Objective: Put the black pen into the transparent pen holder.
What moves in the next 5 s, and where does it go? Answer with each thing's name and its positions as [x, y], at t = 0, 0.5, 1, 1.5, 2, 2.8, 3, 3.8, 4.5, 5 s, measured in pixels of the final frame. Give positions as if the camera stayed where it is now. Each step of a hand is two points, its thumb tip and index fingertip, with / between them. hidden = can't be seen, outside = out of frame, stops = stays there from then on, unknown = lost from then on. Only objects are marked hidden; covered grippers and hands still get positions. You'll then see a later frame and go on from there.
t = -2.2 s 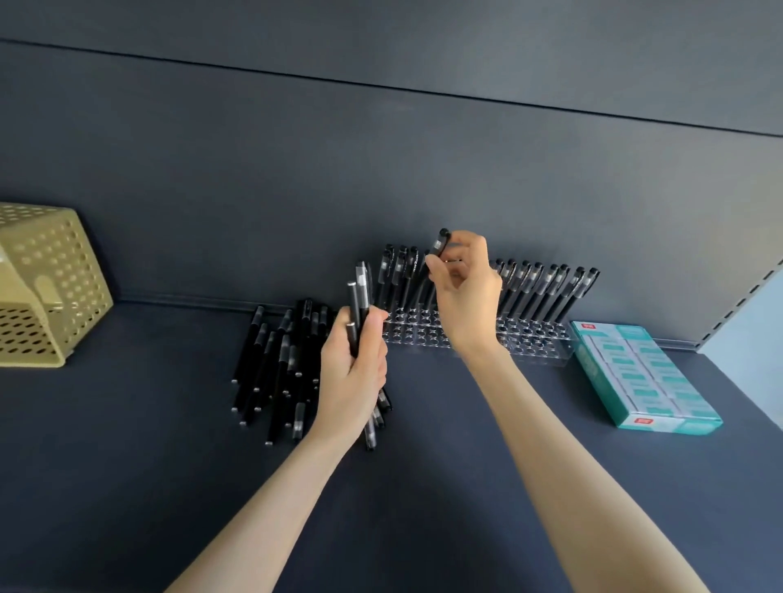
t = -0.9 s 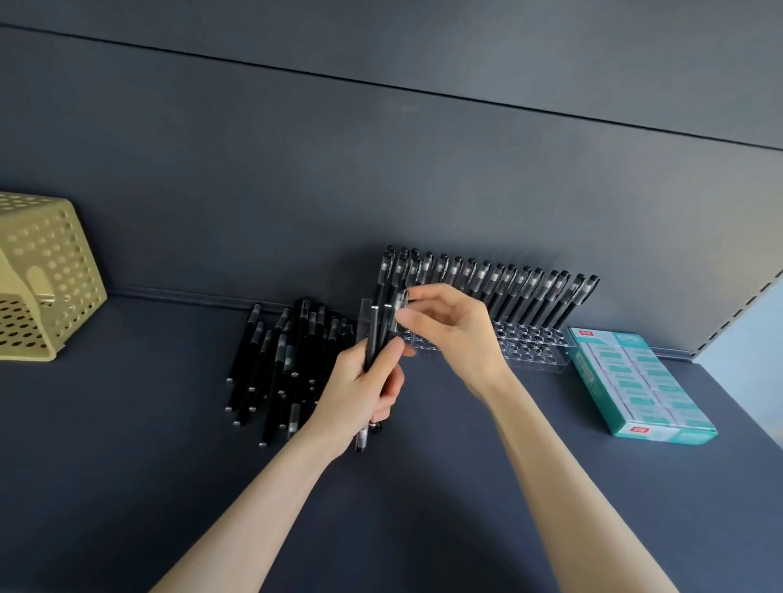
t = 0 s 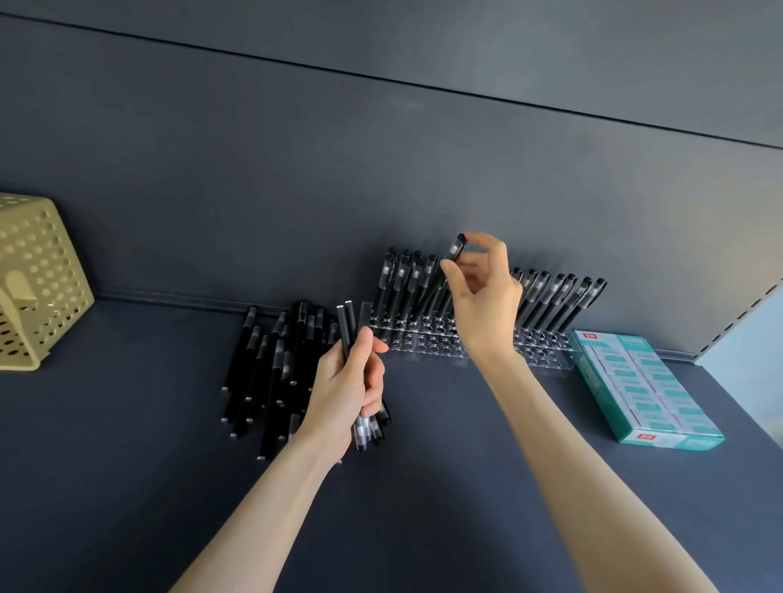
black gel pen: [440, 274] [432, 295] hidden hidden hidden hidden hidden hidden hidden hidden
black gel pen: [356, 370] [367, 371] [373, 349] [428, 341] [455, 307] [445, 293] [439, 294] hidden hidden hidden
black gel pen: [350, 377] [359, 380] [364, 347] [418, 347] [381, 302] [382, 301] [386, 304] [446, 319] [471, 284] [454, 299]
left hand: [368, 326]/[384, 350] [370, 328]/[392, 362] [373, 324]/[391, 337] [402, 359]/[408, 352] [371, 329]/[389, 341] [375, 331]/[388, 344] [379, 333]/[391, 348] [426, 360]/[434, 360] [407, 323]/[368, 299] [407, 323]/[371, 300]
right hand: [446, 260]/[462, 236] [433, 286]/[436, 265] [421, 354]/[411, 354] [448, 321]/[457, 298] [479, 282]/[485, 261] [446, 278]/[461, 253] [445, 277]/[452, 255] [462, 299]/[475, 274] [484, 267]/[490, 242] [462, 288]/[464, 266]

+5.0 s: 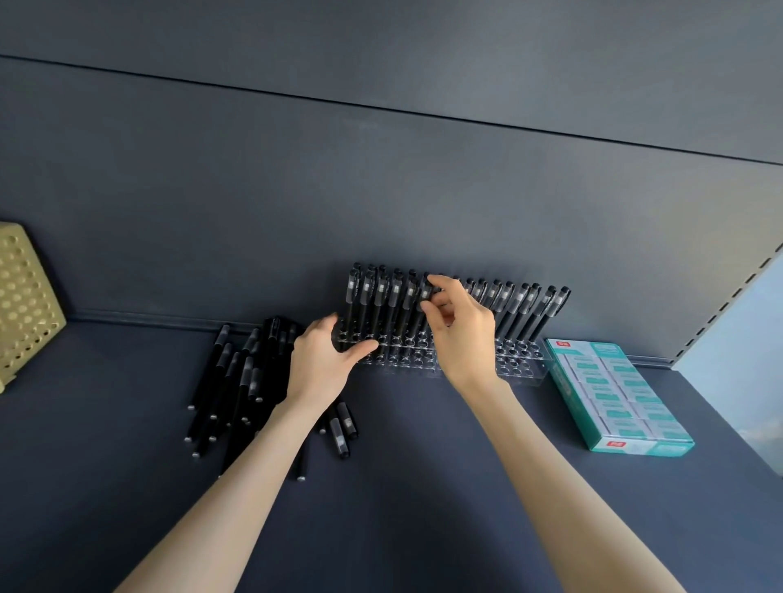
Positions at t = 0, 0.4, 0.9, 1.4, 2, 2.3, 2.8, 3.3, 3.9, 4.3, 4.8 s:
black gel pen: hidden hidden hidden hidden [265, 370] [266, 372] [264, 373] [267, 371] [269, 348] [443, 384] [480, 385]
black gel pen: hidden hidden hidden hidden hidden hidden [200, 344] [123, 298] [163, 302] [363, 316] [416, 344]
black gel pen: hidden hidden hidden hidden hidden hidden [199, 370] [135, 316] [173, 330] [372, 339] [420, 369]
black gel pen: hidden hidden hidden hidden hidden hidden [149, 404] [113, 375] [155, 399] [354, 397] [407, 396]
left hand: [375, 336]/[342, 314] [351, 340]/[325, 322] [231, 366]/[190, 353] [226, 368]/[208, 343] [226, 360]/[187, 364] [220, 355]/[198, 367] [202, 336]/[194, 356] [157, 306]/[137, 316] [190, 318]/[194, 330] [383, 333]/[390, 339] [430, 369]/[430, 388]
right hand: [427, 300]/[428, 278] [427, 311]/[431, 294] [279, 365]/[285, 355] [244, 355]/[282, 339] [246, 352]/[266, 359] [247, 353]/[265, 364] [247, 351]/[262, 361] [257, 343]/[269, 358] [264, 324]/[259, 341] [439, 355]/[451, 367] [473, 361]/[490, 354]

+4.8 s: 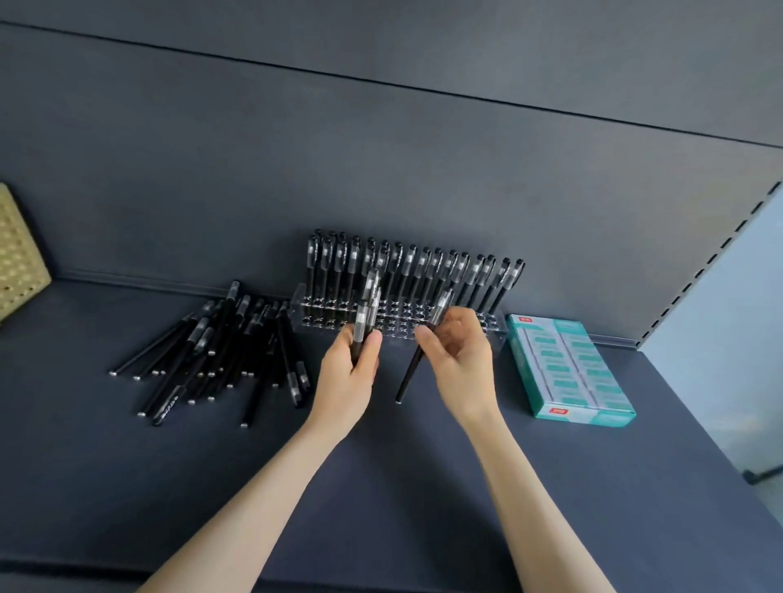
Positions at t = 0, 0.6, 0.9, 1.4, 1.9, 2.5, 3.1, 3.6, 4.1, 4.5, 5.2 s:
black gel pen: [423, 346] [416, 270] [401, 261] [391, 275] hidden hidden hidden hidden hidden hidden hidden
black gel pen: [366, 306] [337, 300] [336, 299] [340, 296] [363, 302] [403, 321] [413, 262] [408, 268] [405, 281] hidden hidden
black gel pen: [368, 330] [345, 327] [347, 328] [350, 330] [368, 335] [370, 321] [343, 305] [344, 306] [351, 309] [405, 311] [430, 262]
black gel pen: [355, 355] [331, 338] [334, 342] [336, 342] [351, 350] [357, 357] [336, 345] [336, 345] [341, 349] [361, 358] [347, 347]
left hand: [378, 330]/[378, 349] [356, 307]/[370, 324] [352, 304]/[370, 319] [357, 307]/[374, 320] [380, 320]/[396, 335] [404, 349]/[388, 350] [354, 309]/[367, 331] [355, 308]/[368, 329] [364, 313]/[374, 335] [401, 337]/[400, 351] [367, 314]/[370, 334]
right hand: [419, 324]/[434, 317] [432, 251]/[448, 232] [412, 243]/[423, 219] [403, 259]/[407, 237] [396, 278]/[400, 270] [406, 298]/[414, 265] [422, 249]/[434, 219] [416, 254]/[422, 228] [415, 272]/[418, 253] [411, 286]/[426, 268] [443, 243]/[458, 223]

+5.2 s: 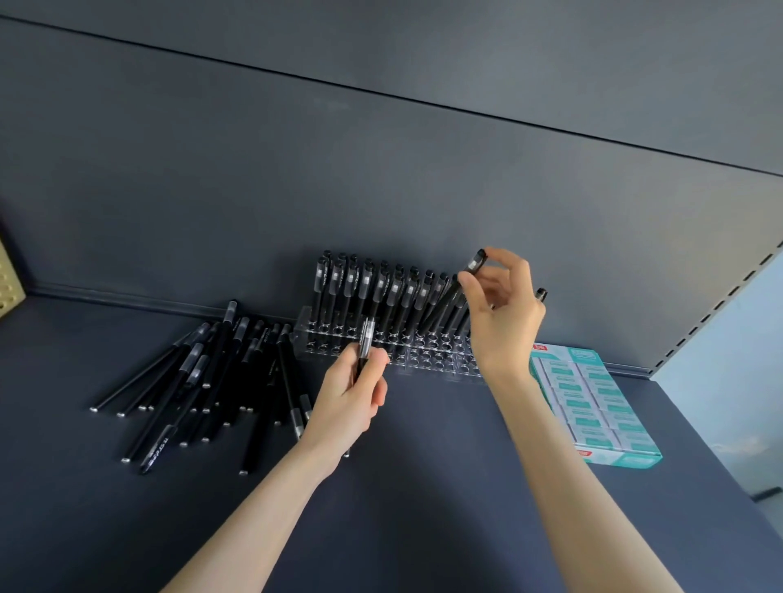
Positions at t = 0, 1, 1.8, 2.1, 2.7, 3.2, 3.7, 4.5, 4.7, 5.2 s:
black gel pen: [358, 383] [398, 387] [466, 297] [454, 307] [445, 315] hidden hidden hidden hidden hidden
left hand: [381, 347]/[383, 368] [409, 378]/[419, 367] [361, 334]/[298, 298] [358, 331]/[300, 300] [357, 332]/[307, 304] [285, 343]/[266, 330] [204, 365]/[166, 338] [180, 364]/[167, 338] [168, 344]/[161, 347] [196, 354]/[176, 346]
right hand: [465, 272]/[483, 252] [415, 338]/[422, 320] [490, 273]/[495, 255] [467, 283]/[470, 266] [458, 299]/[456, 278] [406, 328]/[401, 322] [236, 354]/[255, 338] [218, 340]/[227, 340] [229, 333]/[239, 337] [230, 330]/[242, 336]

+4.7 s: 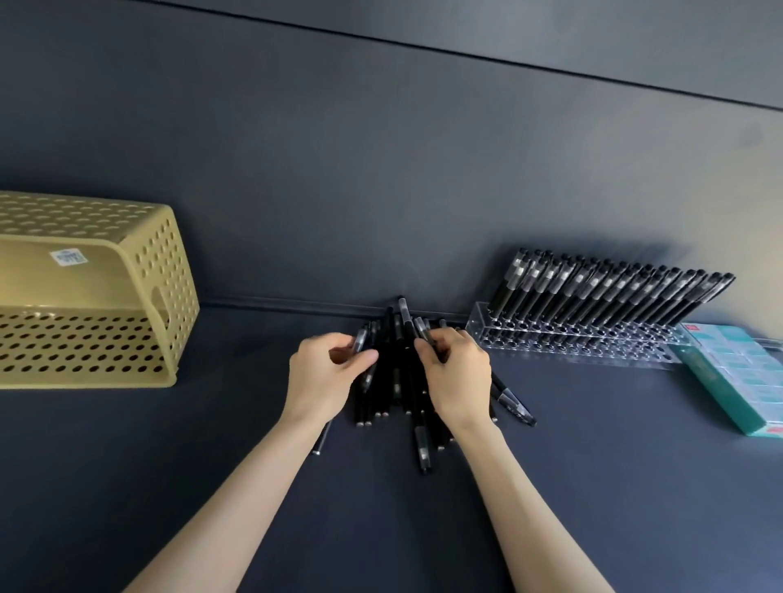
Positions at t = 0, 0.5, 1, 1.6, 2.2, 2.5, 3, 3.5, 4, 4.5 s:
black gel pen: [434, 361] [431, 360] [428, 365] [478, 351] [702, 390] [714, 338] [681, 290] [656, 303] hidden hidden
black gel pen: hidden hidden [359, 348] [384, 307] [685, 338] [645, 347] [620, 344] [630, 345] [676, 361] [667, 372]
black gel pen: hidden hidden [349, 378] [384, 348] [674, 394] [637, 374] [615, 367] [625, 368] [658, 388] [615, 377]
black gel pen: hidden hidden [338, 381] [386, 382] [670, 412] [630, 388] [610, 379] [618, 380] [649, 394] [611, 384]
left hand: [374, 350]/[361, 352] [388, 357]/[359, 349] [373, 343]/[352, 346] [398, 311]/[397, 292] [684, 352]/[699, 341] [648, 367]/[647, 369] [626, 358]/[621, 362] [635, 360]/[631, 352] [671, 375]/[680, 375] [651, 362]/[638, 364]
right hand: [422, 334]/[425, 337] [422, 332]/[426, 335] [420, 335]/[421, 338] [464, 314]/[458, 317] [720, 362]/[715, 343] [725, 320]/[748, 298] [691, 281]/[711, 247] [664, 298]/[666, 266] [689, 334]/[689, 316] [700, 381]/[714, 365]

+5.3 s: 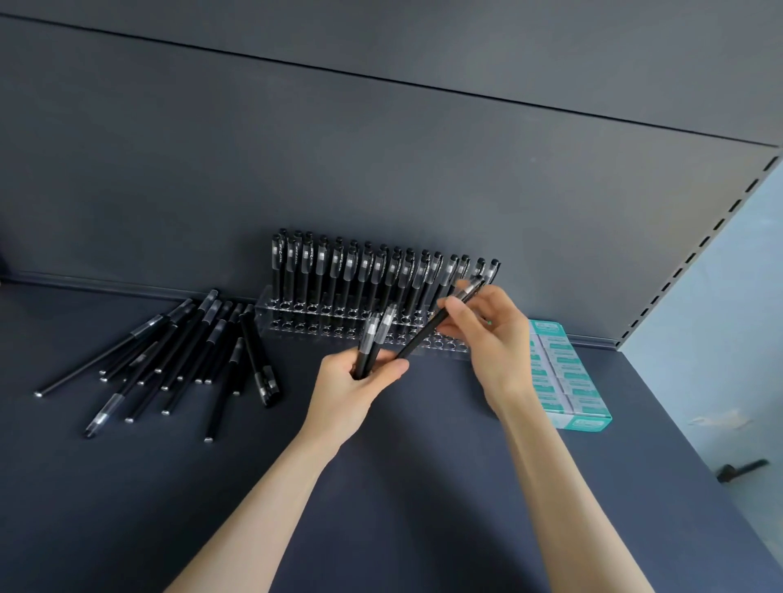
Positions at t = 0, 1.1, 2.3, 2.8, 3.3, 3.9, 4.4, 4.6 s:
black gel pen: [439, 318] [427, 291] hidden hidden hidden hidden hidden hidden
black gel pen: [372, 355] [354, 347] [443, 325] [458, 280] [443, 291] hidden hidden hidden
black gel pen: [360, 364] [347, 363] [385, 384] [371, 364] [374, 365] [391, 366] [422, 359] [458, 329]
left hand: [401, 361]/[398, 368] [364, 331]/[379, 347] [411, 357]/[413, 371] [385, 343]/[398, 348] [387, 344]/[402, 348] [401, 356]/[416, 355] [418, 380]/[420, 376] [367, 340]/[349, 326]
right hand: [449, 299]/[455, 296] [438, 278]/[441, 251] [453, 304]/[468, 271] [467, 263]/[484, 241] [454, 276]/[457, 252] [431, 310]/[435, 308] [429, 323]/[437, 298] [469, 299]/[484, 270]

